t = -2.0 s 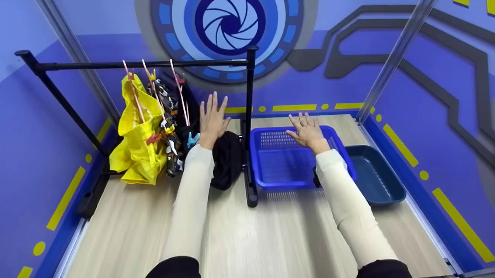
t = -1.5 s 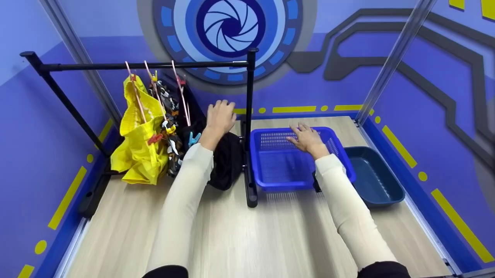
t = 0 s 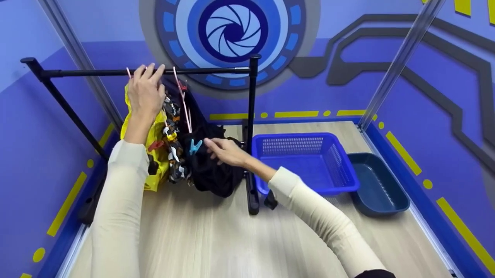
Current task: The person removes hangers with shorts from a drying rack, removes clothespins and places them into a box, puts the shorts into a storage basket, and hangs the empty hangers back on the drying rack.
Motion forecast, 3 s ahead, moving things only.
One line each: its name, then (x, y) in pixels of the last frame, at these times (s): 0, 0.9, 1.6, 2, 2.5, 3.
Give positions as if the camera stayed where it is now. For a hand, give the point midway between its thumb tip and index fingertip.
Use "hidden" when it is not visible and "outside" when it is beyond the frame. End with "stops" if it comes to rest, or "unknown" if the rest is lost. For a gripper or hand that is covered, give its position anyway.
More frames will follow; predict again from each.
black shorts: (214, 166) (216, 166) (216, 157) (218, 151) (231, 147) (242, 144)
pink wire hanger: (186, 107) (187, 107) (196, 108) (200, 107) (212, 108) (229, 108)
light blue clothespin: (195, 146) (203, 144) (222, 138) (232, 134) (261, 128) (287, 118)
red clothespin: (183, 88) (179, 86) (181, 90) (179, 87) (178, 94) (186, 101)
left hand: (166, 76) (166, 78) (165, 78) (165, 78) (167, 89) (189, 107)
right hand: (208, 147) (204, 145) (219, 146) (228, 142) (255, 135) (280, 126)

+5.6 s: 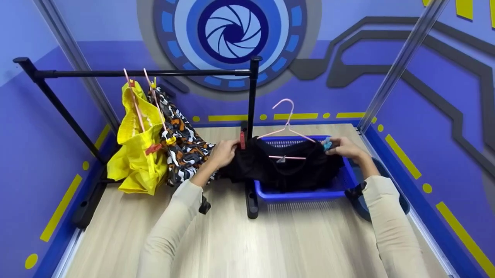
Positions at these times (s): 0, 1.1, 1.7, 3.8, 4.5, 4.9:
light blue clothespin: hidden (321, 149) (330, 138) (373, 193) stops

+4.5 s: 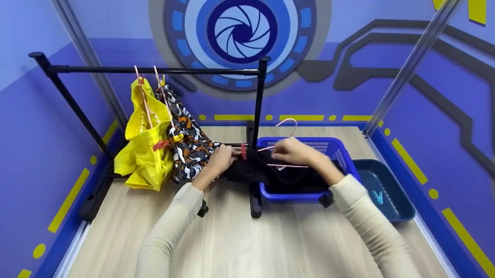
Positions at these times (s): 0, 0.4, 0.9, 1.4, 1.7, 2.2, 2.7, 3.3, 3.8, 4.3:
red clothespin: (244, 151) (245, 151) (245, 152) (244, 152) (245, 152) (247, 153) (247, 151) (252, 144) (265, 144) (313, 113)
right hand: (275, 160) (254, 148) (250, 152) (246, 154) (248, 152) (249, 152) (251, 150) (253, 146) (266, 142) (316, 110)

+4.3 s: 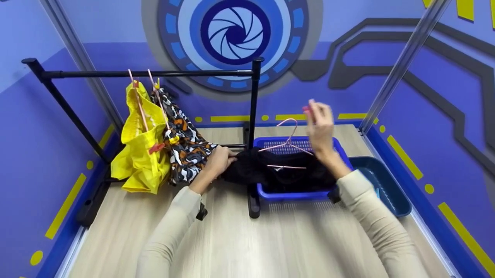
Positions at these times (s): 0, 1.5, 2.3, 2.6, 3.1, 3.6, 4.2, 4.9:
red clothespin: (307, 112) hidden hidden hidden hidden hidden (369, 189) (369, 189)
left hand: (241, 158) (240, 159) (240, 160) (240, 161) (240, 159) (245, 156) (257, 162) (253, 157)
right hand: (311, 109) (370, 184) (345, 138) (308, 148) (311, 158) (317, 161) (322, 150) (322, 162)

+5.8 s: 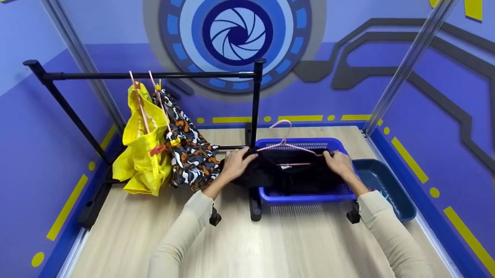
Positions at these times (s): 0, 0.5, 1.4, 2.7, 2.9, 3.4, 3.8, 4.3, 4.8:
pink wire hanger: (285, 150) (283, 147) (287, 143) (293, 138) (296, 143) (300, 145) (314, 140) (333, 137) (337, 133)
left hand: (257, 158) (256, 158) (261, 156) (261, 152) (263, 153) (265, 152) (253, 148) (258, 141) (273, 163)
right hand: (330, 158) (337, 158) (332, 154) (339, 144) (324, 143) (322, 147) (339, 143) (359, 143) (361, 143)

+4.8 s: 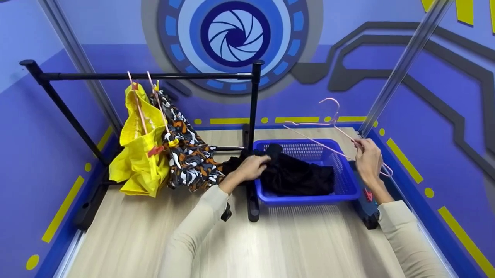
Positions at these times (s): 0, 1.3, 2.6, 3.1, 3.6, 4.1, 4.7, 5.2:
black shorts: (288, 173) (275, 174) stops
pink wire hanger: (334, 134) (333, 128) (235, 114) (219, 118) (205, 122) stops
left hand: (271, 164) (184, 99) (169, 89) (169, 89) (169, 89) (170, 89) (182, 90) (264, 140)
right hand: (357, 144) (360, 137) (252, 128) (229, 129) (217, 139) (232, 145) (293, 143) (304, 154)

